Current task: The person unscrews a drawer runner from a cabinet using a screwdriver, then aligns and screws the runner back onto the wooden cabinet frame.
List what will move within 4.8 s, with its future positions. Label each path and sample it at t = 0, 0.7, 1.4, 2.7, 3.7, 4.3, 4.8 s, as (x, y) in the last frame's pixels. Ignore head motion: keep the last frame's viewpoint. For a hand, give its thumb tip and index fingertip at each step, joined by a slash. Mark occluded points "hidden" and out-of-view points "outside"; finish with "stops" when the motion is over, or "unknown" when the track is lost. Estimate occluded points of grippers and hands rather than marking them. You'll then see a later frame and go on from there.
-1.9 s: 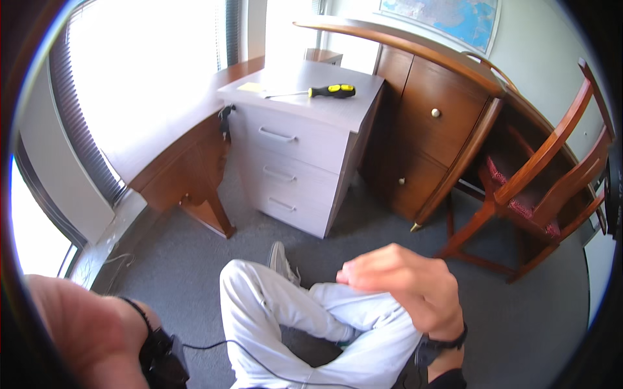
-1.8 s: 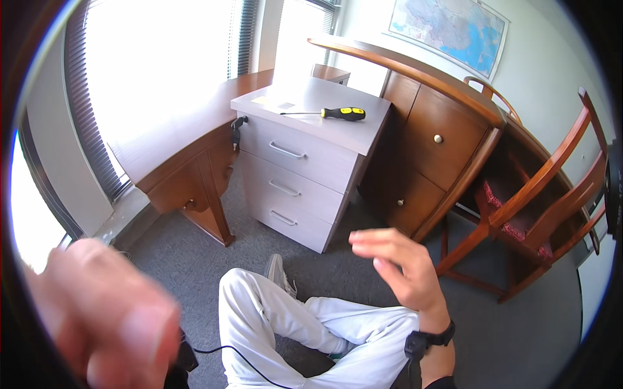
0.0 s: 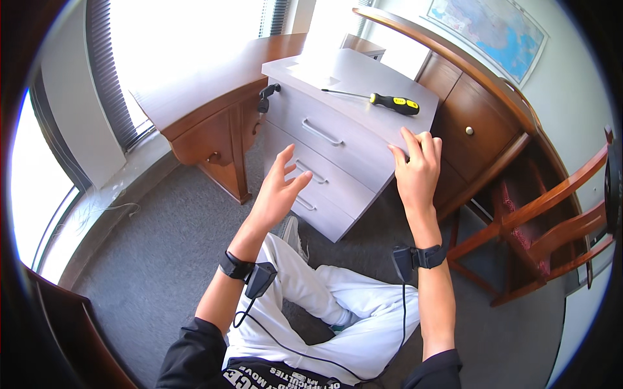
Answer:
black and yellow screwdriver: (381, 99) (381, 99) hidden (378, 102) (376, 101) (442, 131) (412, 248)
top drawer with light gray front: (327, 135) (327, 135) (327, 135) (327, 135) (327, 135) (321, 142) (307, 163)
bunch of black keys: (266, 98) (266, 98) hidden (274, 90) (275, 89) (180, 146) (180, 146)
left hand: (309, 174)/(293, 148) (316, 140)/(313, 143) (322, 129)/(324, 137) (268, 80)/(266, 99) (268, 81)/(257, 86) (318, 150)/(312, 141) (267, 183)/(260, 176)
right hand: (395, 149)/(405, 131) (389, 153)/(397, 134) (393, 149)/(396, 132) (395, 115)/(393, 99) (394, 111)/(390, 96) (463, 159)/(459, 149) (444, 251)/(422, 253)

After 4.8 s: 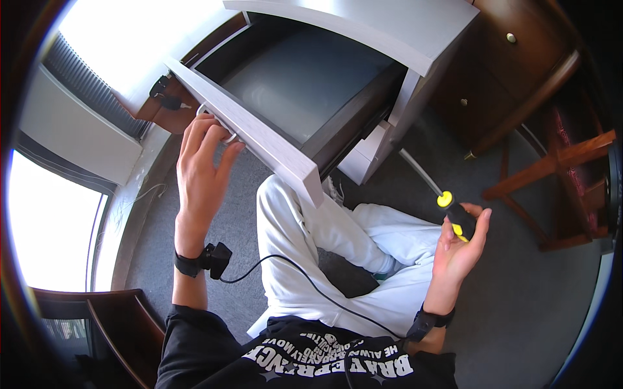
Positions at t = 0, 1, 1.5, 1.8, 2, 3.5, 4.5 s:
black and yellow screwdriver: (449, 205) (401, 269) (391, 278) (397, 275) (391, 276) (361, 286) (370, 292)
top drawer with light gray front: (287, 102) (257, 150) (262, 150) (262, 150) (262, 150) (251, 175) (260, 158)
left hand: (240, 142)/(228, 137) (209, 207)/(197, 191) (143, 203)/(154, 193) (119, 234)/(129, 191) (136, 234)/(150, 176) (170, 227)/(190, 191) (159, 199)/(189, 184)
right hand: (491, 211)/(463, 210) (447, 242)/(420, 255) (425, 293)/(413, 270) (440, 285)/(417, 270) (439, 280)/(412, 268) (394, 321)/(388, 286) (396, 321)/(396, 293)

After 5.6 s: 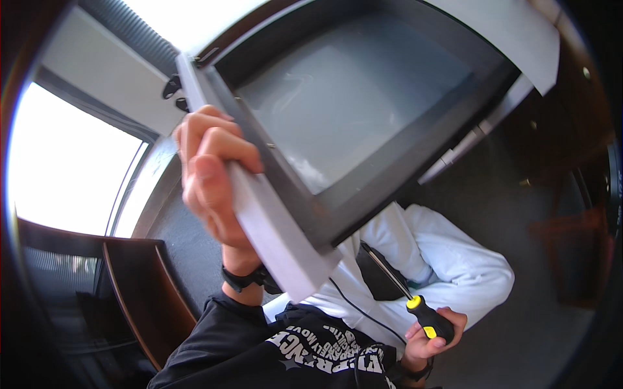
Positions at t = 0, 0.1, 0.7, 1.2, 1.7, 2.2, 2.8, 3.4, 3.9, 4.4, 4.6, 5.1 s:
black and yellow screwdriver: (418, 307) (413, 308) (411, 308) (408, 308) (404, 312) (397, 322) (414, 302) (414, 300) (418, 302) (413, 305) (409, 310) (403, 317)
top drawer with light gray front: (331, 126) (340, 126) (336, 157) (333, 162) (334, 166) (333, 166) (328, 159) (319, 160) (326, 164) (328, 154) (329, 153) (328, 159)
left hand: (213, 166)/(253, 163) (202, 170)/(251, 162) (261, 233)/(218, 157) (246, 228)/(226, 165) (233, 211)/(234, 155) (240, 216)/(243, 162) (269, 214)/(246, 145) (269, 223)/(238, 154) (241, 209)/(234, 138) (267, 206)/(244, 149) (278, 216)/(247, 158) (239, 202)/(243, 140)
right hand: (444, 343)/(438, 311) (437, 344)/(436, 312) (434, 346)/(434, 312) (416, 349)/(435, 312) (424, 357)/(429, 320) (426, 377)/(428, 338) (442, 364)/(455, 321) (433, 381)/(473, 322) (440, 369)/(477, 319) (421, 378)/(463, 330) (409, 357)/(431, 360) (426, 384)/(438, 335)

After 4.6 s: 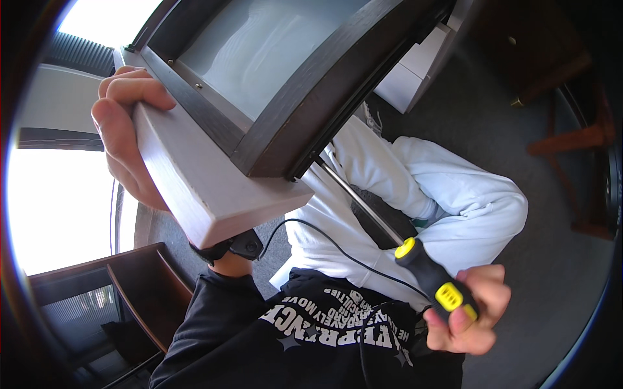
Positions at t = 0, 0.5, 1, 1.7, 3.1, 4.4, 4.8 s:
black and yellow screwdriver: (412, 254) (407, 263) (412, 256) (423, 253) (423, 254) (438, 247) (417, 262)
top drawer with light gray front: (263, 83) (254, 87) (258, 90) (261, 95) (260, 95) (277, 96) (252, 107)
small metal screw: (317, 159) (313, 161) (313, 160) (313, 156) (316, 157) (339, 153) (311, 161)
left hand: (207, 164)/(154, 109) (148, 156)/(132, 88) (166, 173)/(133, 102) (165, 173)/(114, 94) (165, 161)/(121, 93) (192, 176)/(137, 103) (171, 179)/(110, 101)
right hand: (424, 314)/(451, 317) (450, 350)/(455, 279) (418, 325)/(486, 290) (477, 377)/(503, 251) (446, 320)/(493, 305) (460, 372)/(522, 263) (434, 330)/(477, 323)

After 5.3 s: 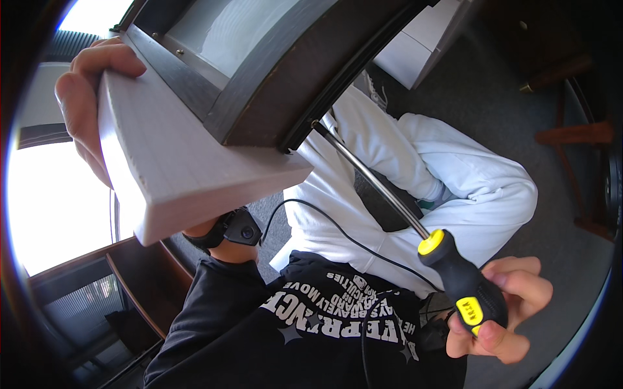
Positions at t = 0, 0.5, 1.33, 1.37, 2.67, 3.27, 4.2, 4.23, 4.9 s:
black and yellow screwdriver: (438, 250) (442, 249) (442, 248) (443, 249) (447, 254) (455, 265) (487, 270) (484, 264) (371, 172)
top drawer with light gray front: (243, 63) (243, 65) (247, 62) (250, 61) (250, 65) (242, 69) (250, 50) (254, 47) (254, 43)
left hand: (160, 165)/(77, 71) (150, 155)/(72, 71) (156, 141)/(82, 79) (154, 141)/(81, 78) (140, 145)/(91, 79) (145, 153)/(85, 91) (175, 129)/(126, 67) (172, 126)/(126, 64) (121, 127)/(110, 50)
right hand: (456, 335)/(498, 323) (464, 336)/(508, 309) (477, 341)/(522, 269) (471, 334)/(514, 284) (469, 368)/(521, 278) outside/(525, 298) (512, 329)/(546, 274) (499, 308)/(528, 263) (338, 137)/(343, 128)

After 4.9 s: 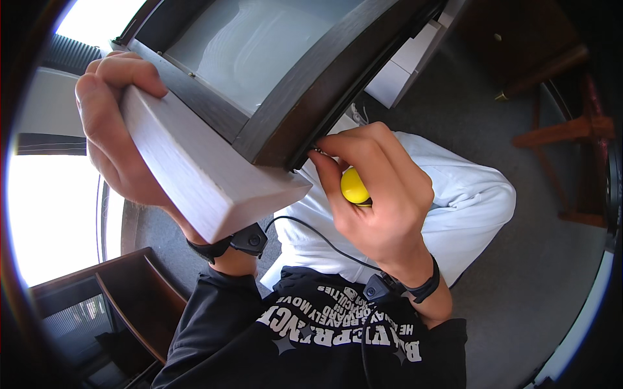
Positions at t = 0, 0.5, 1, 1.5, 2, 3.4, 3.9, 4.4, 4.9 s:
black and yellow screwdriver: (356, 187) (354, 190) (375, 195) (465, 179) (586, 102) hidden (547, 326) (543, 272) (574, 249)
top drawer with light gray front: (260, 80) (252, 87) (251, 82) (244, 31) (231, 23) (258, 24) (285, 15) (326, 10) (388, 19)
small metal screw: (317, 149) (315, 152) (336, 149) (447, 141) (542, 44) hidden hidden hidden hidden
light gray drawer cabinet: (407, 60) (407, 60) (407, 60) (407, 60) (407, 60) (407, 60) hidden outside outside
left hand: (139, 148)/(127, 72) (128, 156)/(129, 79) (119, 154)/(131, 71) (109, 145)/(163, 85) (127, 151)/(138, 110) (212, 124)/(181, 117) (239, 133)/(210, 132) (327, 159)/(307, 161) (406, 181)/(405, 182)
right hand: (326, 158)/(331, 150) (326, 160)/(330, 154) (357, 159)/(351, 153) (452, 149)/(457, 143) (558, 43)/(566, 38) unknown

